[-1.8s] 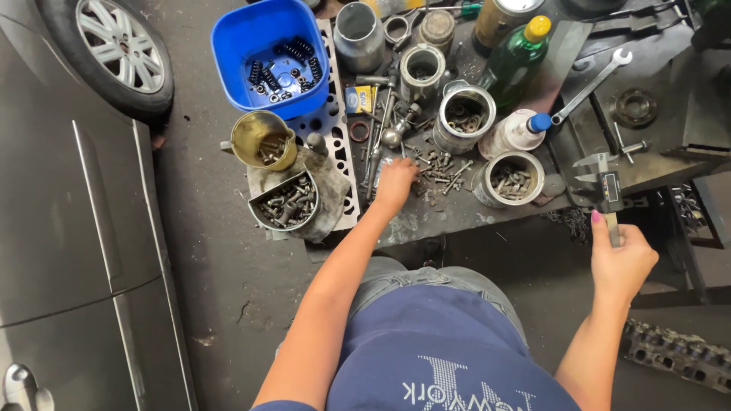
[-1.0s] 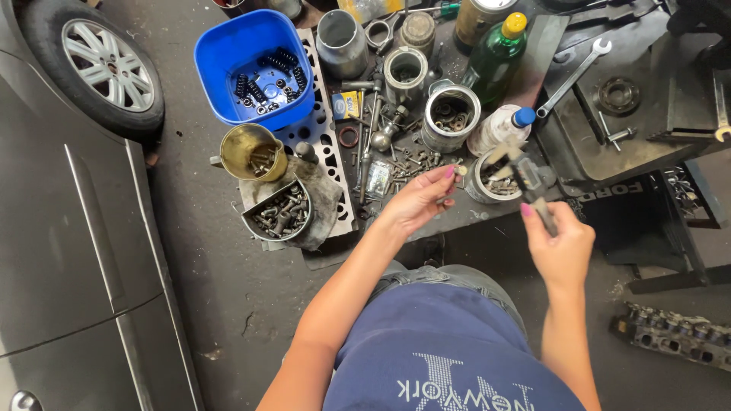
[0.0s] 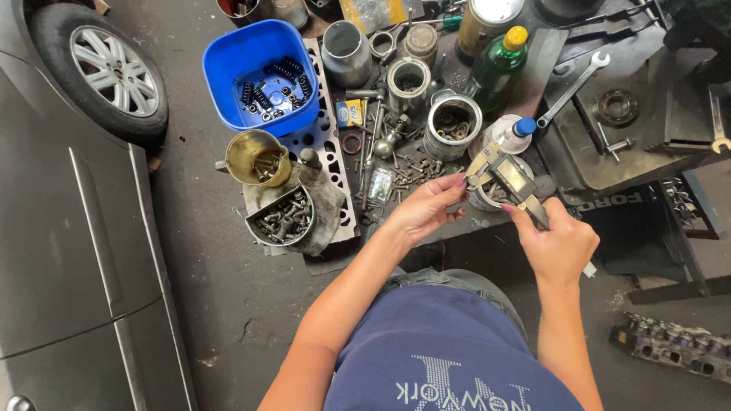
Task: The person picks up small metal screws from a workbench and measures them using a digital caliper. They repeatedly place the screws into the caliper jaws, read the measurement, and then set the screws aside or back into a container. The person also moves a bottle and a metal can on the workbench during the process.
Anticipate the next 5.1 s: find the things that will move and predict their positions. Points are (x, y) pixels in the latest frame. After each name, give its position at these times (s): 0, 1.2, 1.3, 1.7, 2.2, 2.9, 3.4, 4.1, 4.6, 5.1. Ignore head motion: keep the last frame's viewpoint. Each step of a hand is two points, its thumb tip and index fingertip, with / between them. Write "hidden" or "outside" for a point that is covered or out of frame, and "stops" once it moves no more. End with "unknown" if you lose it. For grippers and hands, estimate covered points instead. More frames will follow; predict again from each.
digital caliper: (513, 177) (505, 177) (505, 178) (502, 180) (505, 157) (547, 172) (565, 183) (587, 144) (576, 181) (576, 177)
left hand: (466, 182)/(474, 176) (454, 184)/(463, 178) (454, 183)/(464, 177) (455, 188)/(462, 182) (279, 155)/(284, 154) (407, 186)/(400, 178) (400, 185)/(409, 177) (422, 178)/(416, 164) (443, 165)/(431, 165) (436, 167)/(440, 163)
right hand: (508, 206)/(541, 222) (503, 206)/(551, 228) (503, 207)/(552, 229) (500, 208)/(548, 231) (506, 192)/(528, 200) (540, 204)/(561, 223) (556, 214)/(576, 234) (585, 175)/(598, 181) (566, 209)/(584, 221) (561, 209)/(568, 220)

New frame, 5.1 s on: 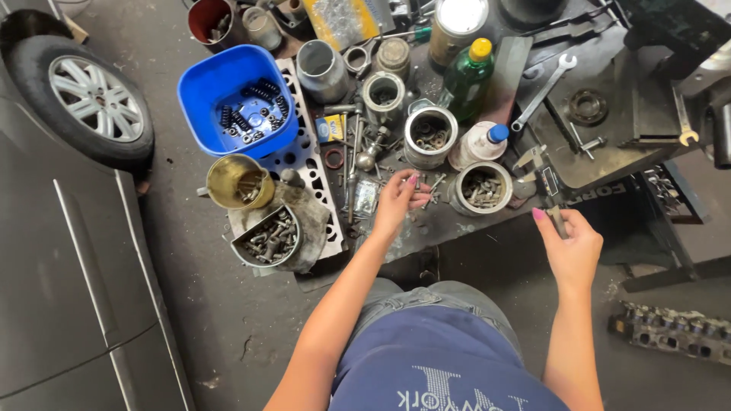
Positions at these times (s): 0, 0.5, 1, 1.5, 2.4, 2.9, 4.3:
digital caliper: (548, 180) (467, 176) (453, 181) (446, 186) (450, 191) (458, 187) (571, 151)
silver hex-head bolt: (416, 183) (396, 196) (406, 195) (410, 199) (411, 209) (414, 207) hidden
left hand: (414, 178)/(418, 174) (410, 197)/(405, 186) (413, 200)/(407, 193) (419, 207)/(408, 200) (408, 217)/(406, 196) (413, 212)/(414, 200) (434, 234)/(426, 221)
right hand: (537, 212)/(545, 222) (470, 211)/(488, 201) (457, 213)/(476, 203) (457, 216)/(477, 212) (457, 218)/(501, 223) (467, 215)/(502, 222) (555, 176)/(572, 191)

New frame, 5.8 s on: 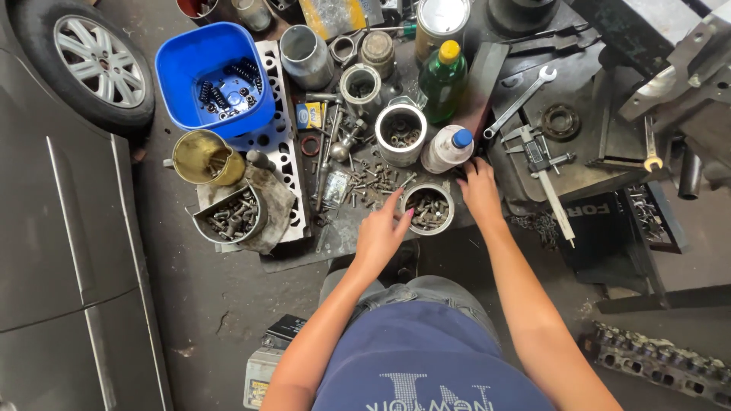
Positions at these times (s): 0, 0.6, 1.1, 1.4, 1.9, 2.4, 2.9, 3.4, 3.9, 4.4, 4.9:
white bottle with blue cap: (448, 150) (448, 150) (448, 150) (448, 150) (448, 150) (439, 151) (347, 58) outside (331, 24) stops
left hand: (411, 213)/(401, 192) (388, 215)/(382, 197) (386, 225)/(383, 208) (387, 228)/(384, 211) (386, 220)/(384, 202) (367, 222)/(364, 205) (335, 143)/(324, 114) (276, 116)/(273, 99) (302, 152)/(304, 135) (415, 173)/(418, 161) (437, 161)/(436, 153)
right hand: (459, 180)/(466, 162) (440, 206)/(457, 187) (454, 167)/(465, 157) (453, 161)/(461, 163) (434, 218)/(441, 209) (436, 151)/(452, 133) (350, 51)/(353, 19) (318, 14)/(304, 2) (278, 74)/(276, 50) (449, 181)/(441, 171) (453, 183)/(456, 180)

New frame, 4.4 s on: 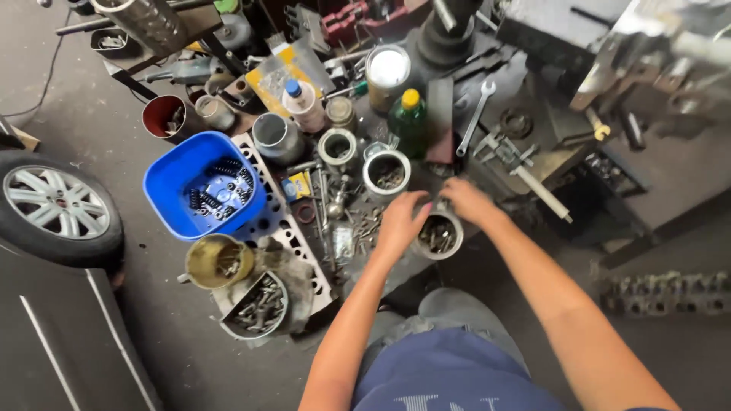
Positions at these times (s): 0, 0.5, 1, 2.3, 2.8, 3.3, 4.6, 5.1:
short metal can of bolts: (439, 235) (439, 235) (439, 235) (439, 235) (439, 235) (439, 235) (449, 208) (457, 193)
left hand: (429, 205)/(427, 194) (442, 189)/(438, 182) (412, 225)/(408, 217) (419, 226)/(409, 214) (414, 230)/(406, 220) (414, 228)/(406, 218) (445, 221)/(423, 210) (457, 219)/(430, 206)
right hand: (450, 202)/(440, 195) (452, 202)/(454, 198) (458, 202)/(450, 200) (461, 176)/(454, 171) (451, 178)/(454, 177) (466, 176)/(461, 168) (467, 200)/(464, 189) (515, 179)/(519, 175)

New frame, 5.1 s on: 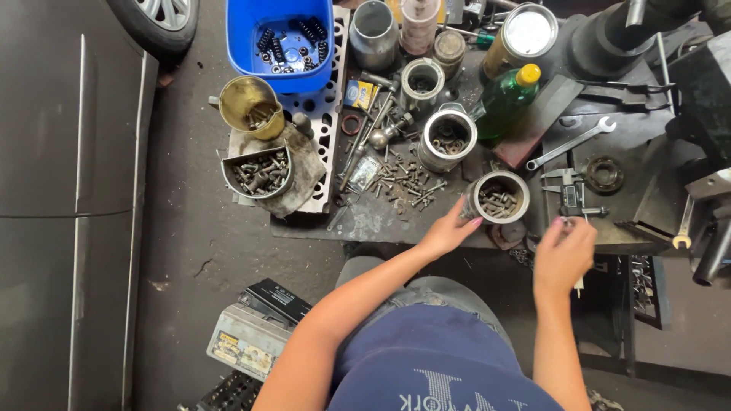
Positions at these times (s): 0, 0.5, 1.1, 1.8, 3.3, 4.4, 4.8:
long thin metal screw: (428, 193) (451, 192) (489, 190) hidden hidden hidden hidden
left hand: (481, 220)/(465, 193) (383, 220)/(384, 210) (417, 211)/(411, 198) (396, 176)/(393, 170) (445, 190)/(446, 181) (363, 178)/(365, 177) (364, 180)/(368, 179)
right hand: (562, 222)/(569, 222) (436, 196)/(433, 181) (484, 201)/(494, 188) (502, 201)/(506, 193) (409, 191)/(417, 182) (377, 183)/(385, 171) (387, 170)/(392, 169)

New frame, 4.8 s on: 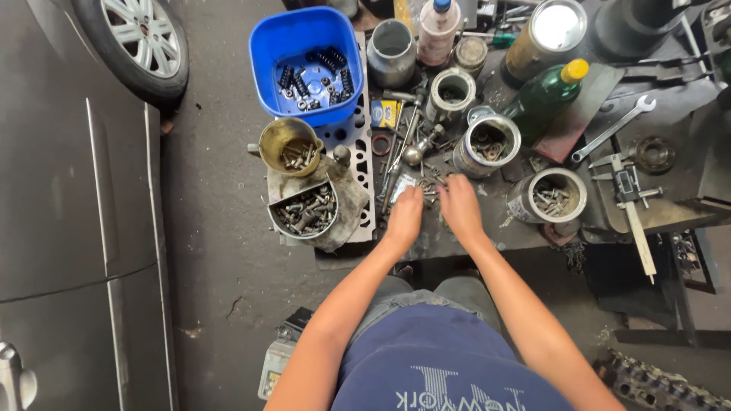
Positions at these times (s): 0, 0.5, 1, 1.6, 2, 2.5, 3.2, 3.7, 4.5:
digital caliper: (626, 183) (626, 183) (626, 183) (629, 188) (634, 181) (621, 178) (545, 197) (524, 207) (522, 206)
small metal screw: hidden hidden hidden hidden hidden hidden (467, 170) (467, 199) (474, 204)
left hand: (415, 200)/(419, 198) (581, 195)/(584, 187) (397, 161)/(400, 161) (382, 161)/(385, 159) (382, 167)/(382, 161) (381, 163)/(385, 167) (460, 176)/(466, 165) (466, 206)/(469, 187) (474, 210)/(472, 200)
right hand: (440, 187)/(444, 185) (583, 204)/(589, 204) (630, 218)/(634, 210) (627, 221)/(658, 221) (635, 214)/(643, 215) (605, 213)/(609, 207) (537, 228)/(550, 222) (514, 238)/(529, 238) (517, 234)/(539, 234)

